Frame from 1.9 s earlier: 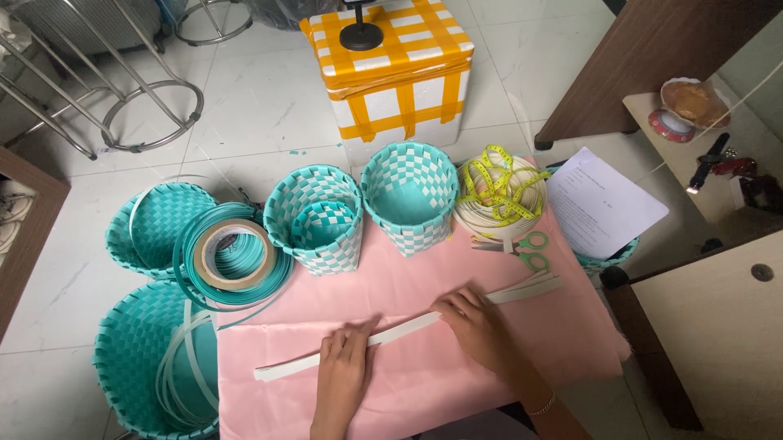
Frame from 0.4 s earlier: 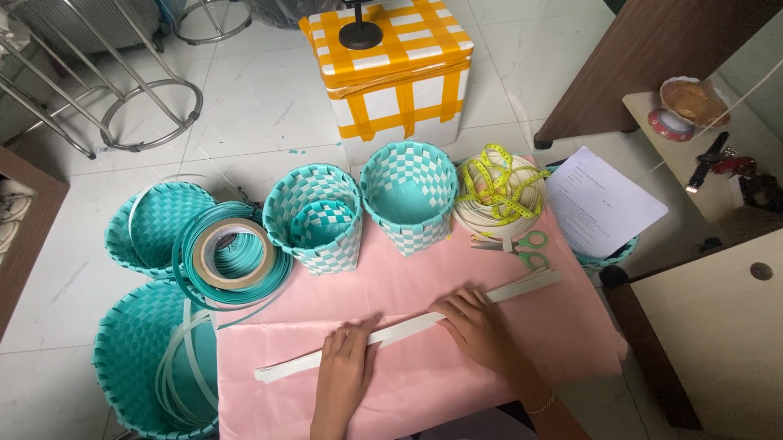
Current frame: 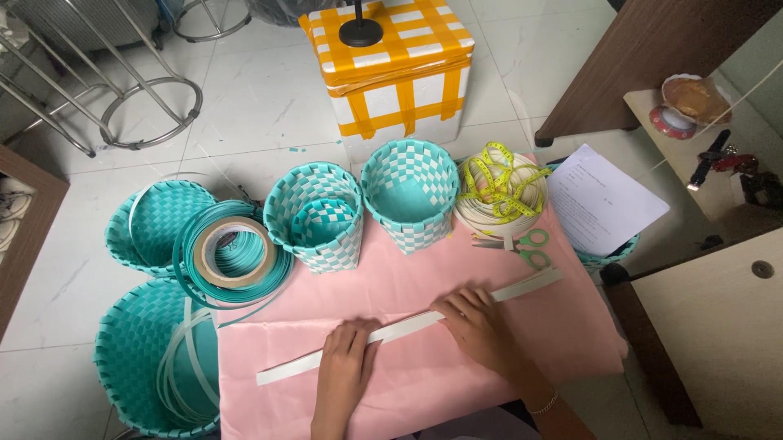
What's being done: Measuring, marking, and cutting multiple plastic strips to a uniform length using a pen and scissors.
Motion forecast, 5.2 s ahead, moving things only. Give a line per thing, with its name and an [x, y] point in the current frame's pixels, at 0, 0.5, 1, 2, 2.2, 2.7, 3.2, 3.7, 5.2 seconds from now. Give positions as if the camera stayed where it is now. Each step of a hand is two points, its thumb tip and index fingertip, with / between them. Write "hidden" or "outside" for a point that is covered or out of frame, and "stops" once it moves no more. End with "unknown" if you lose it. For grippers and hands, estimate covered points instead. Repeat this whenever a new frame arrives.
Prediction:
bundle of white plastic strips: [406, 326] [410, 337] [399, 340] [401, 340] [403, 340] [404, 334] [405, 331] [409, 329] [407, 324]
left hand: [376, 341]/[379, 323] [380, 347]/[379, 334] [371, 351]/[368, 338] [371, 351]/[369, 340] [374, 352]/[369, 338] [377, 346]/[371, 333] [379, 344]/[372, 333] [378, 342]/[370, 331] [397, 346]/[402, 341]
right hand: [445, 309]/[434, 311] [454, 325]/[442, 321] [457, 324]/[437, 321] [440, 335]/[446, 331] [445, 334]/[446, 332] [440, 328]/[448, 327] [440, 324]/[437, 318] [440, 319]/[438, 323] [438, 316]/[434, 314]

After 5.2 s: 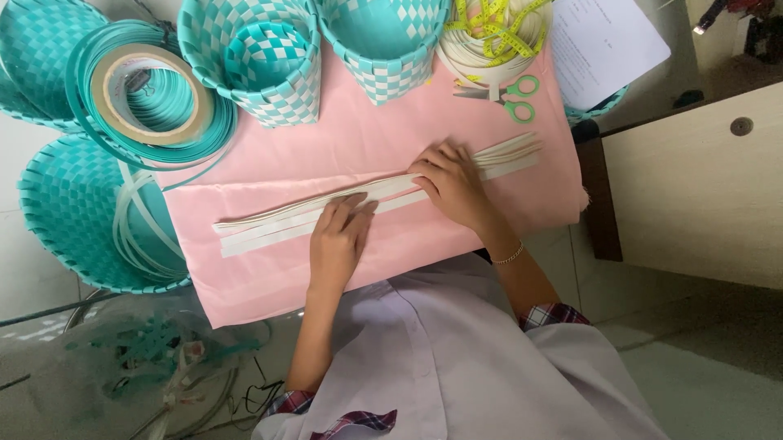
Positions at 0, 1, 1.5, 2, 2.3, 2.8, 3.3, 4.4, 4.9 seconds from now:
bundle of white plastic strips: [379, 187] [372, 163] [359, 150] [371, 184] [374, 191] [366, 201] stops
flat white plastic strips: [384, 205] [383, 200] [382, 199] [376, 204] [378, 207] [375, 219] stops
left hand: [369, 212]/[374, 207] [364, 209]/[374, 202] [364, 209]/[371, 205] [364, 209]/[371, 205] [364, 216]/[372, 210] [356, 229]/[360, 226] [370, 227]/[378, 223] [364, 227]/[373, 219] [364, 231]/[374, 215]
right hand: [415, 178]/[410, 175] [410, 160]/[405, 157] [390, 146]/[379, 138] [399, 178]/[390, 174] [403, 188]/[391, 181] [400, 200]/[391, 190] [399, 196]/[395, 186] [396, 191]/[392, 187] [393, 191]/[391, 190]

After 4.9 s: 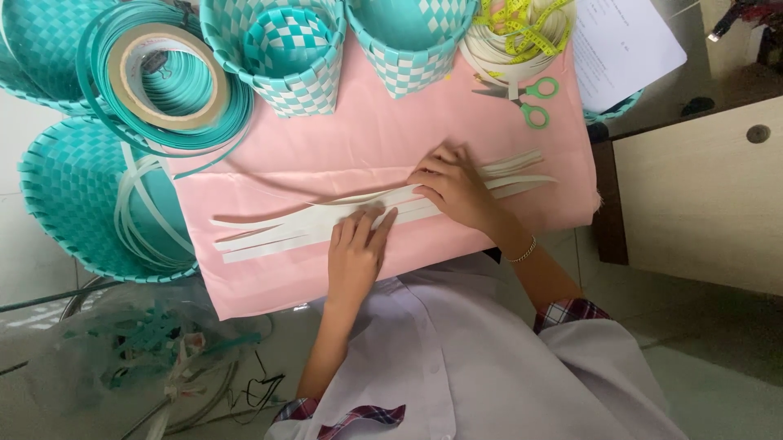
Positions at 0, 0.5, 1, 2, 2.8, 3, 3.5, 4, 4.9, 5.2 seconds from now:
bundle of white plastic strips: [385, 196] [388, 193] [399, 138] [491, 203] [466, 200] [459, 205] [443, 218] [420, 254] [414, 257] [411, 257]
left hand: [384, 228]/[394, 212] [385, 225]/[394, 219] [383, 226]/[393, 217] [388, 225]/[397, 221] [381, 226]/[390, 219] [380, 227]/[388, 218] [382, 229]/[396, 218] [391, 230]/[401, 221] [395, 240]/[393, 220] [391, 244]/[395, 223]
right hand: [413, 188]/[412, 187] [419, 187]/[413, 183] [448, 150]/[448, 138] [558, 175]/[534, 177] [530, 197]/[507, 182] [514, 197]/[492, 182] [495, 219]/[481, 194] [446, 242]/[424, 219] [465, 230]/[434, 224] [465, 235]/[431, 223]

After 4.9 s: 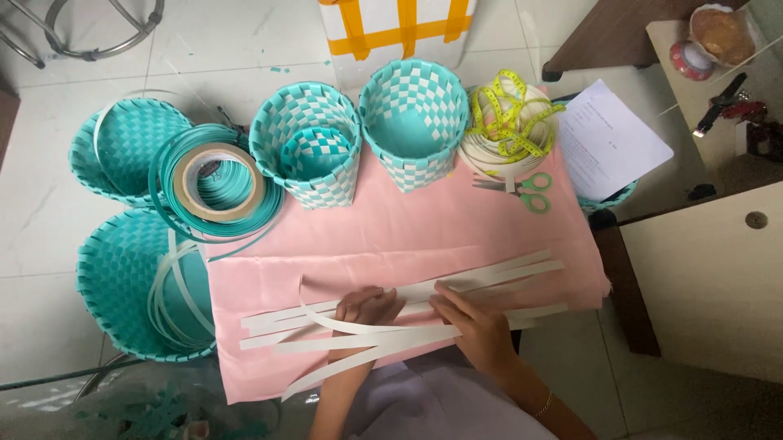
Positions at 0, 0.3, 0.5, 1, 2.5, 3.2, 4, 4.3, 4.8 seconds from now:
bundle of white plastic strips: [418, 334] [417, 334] [417, 333] [417, 324] [408, 279] [396, 264] [401, 259] [403, 261] [381, 269]
left hand: [399, 316]/[397, 297] [396, 319]/[399, 300] [398, 318]/[399, 302] [391, 316]/[400, 299] [386, 312]/[395, 301] [387, 313]/[396, 302] [386, 310]/[398, 302] [384, 308]/[396, 302] [379, 310]/[389, 303]
right hand: [466, 308]/[436, 302] [467, 313]/[434, 302] [464, 313]/[432, 302] [440, 335]/[432, 303] [440, 270]/[431, 268] [410, 265]/[405, 253] [421, 263]/[434, 243] [425, 258]/[415, 247] [406, 260]/[389, 254]

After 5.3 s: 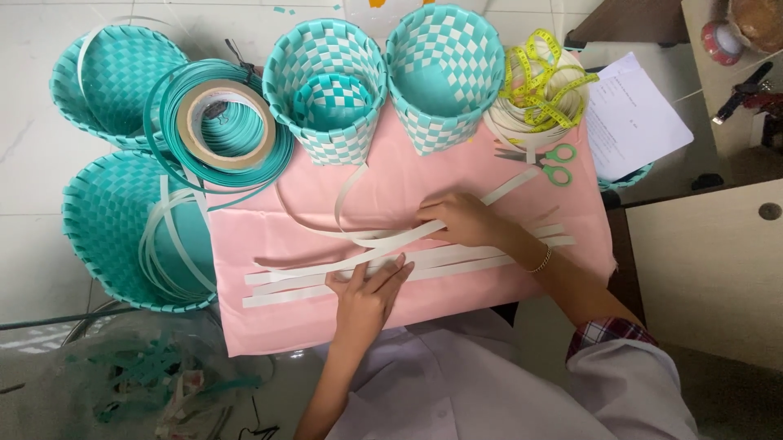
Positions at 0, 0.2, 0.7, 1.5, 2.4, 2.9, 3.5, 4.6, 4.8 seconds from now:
bundle of white plastic strips: [398, 241] [403, 243] [406, 247] [430, 261] [428, 262] [430, 260] [508, 199] [465, 243] [464, 244]
left hand: [399, 278]/[407, 270] [398, 279]/[408, 271] [396, 279]/[407, 272] [420, 268]/[427, 259] [411, 274]/[417, 265] [400, 273]/[422, 263] [409, 278]/[423, 268] [411, 271]/[419, 264] [412, 272]/[421, 263]
right hand: [430, 235]/[412, 223] [434, 236]/[411, 224] [441, 234]/[413, 236] [442, 233]/[432, 234] [448, 233]/[429, 236] [472, 234]/[433, 230] [549, 197]/[542, 184] [496, 248]/[483, 232] [496, 247]/[483, 233]

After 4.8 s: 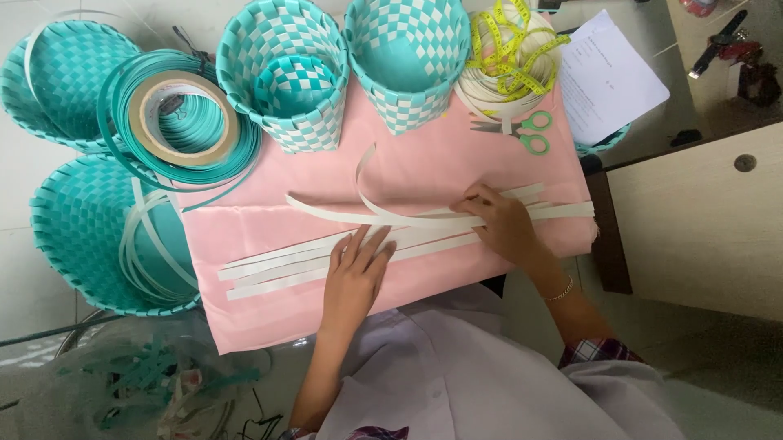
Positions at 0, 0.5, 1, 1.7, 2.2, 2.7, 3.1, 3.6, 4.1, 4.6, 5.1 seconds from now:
bundle of white plastic strips: [440, 222] [435, 232] [433, 233] [434, 234] [433, 238] [429, 240] [431, 239] [431, 235] [428, 236] [432, 237] [493, 148]
right hand: [473, 223]/[458, 210] [462, 225]/[447, 218] [457, 223]/[446, 219] [458, 225]/[444, 220] [454, 237]/[445, 220] [453, 241]/[447, 224] [452, 239]/[448, 222] [440, 243]/[443, 224] [443, 243]/[447, 224] [447, 241]/[452, 230] [515, 152]/[509, 127]

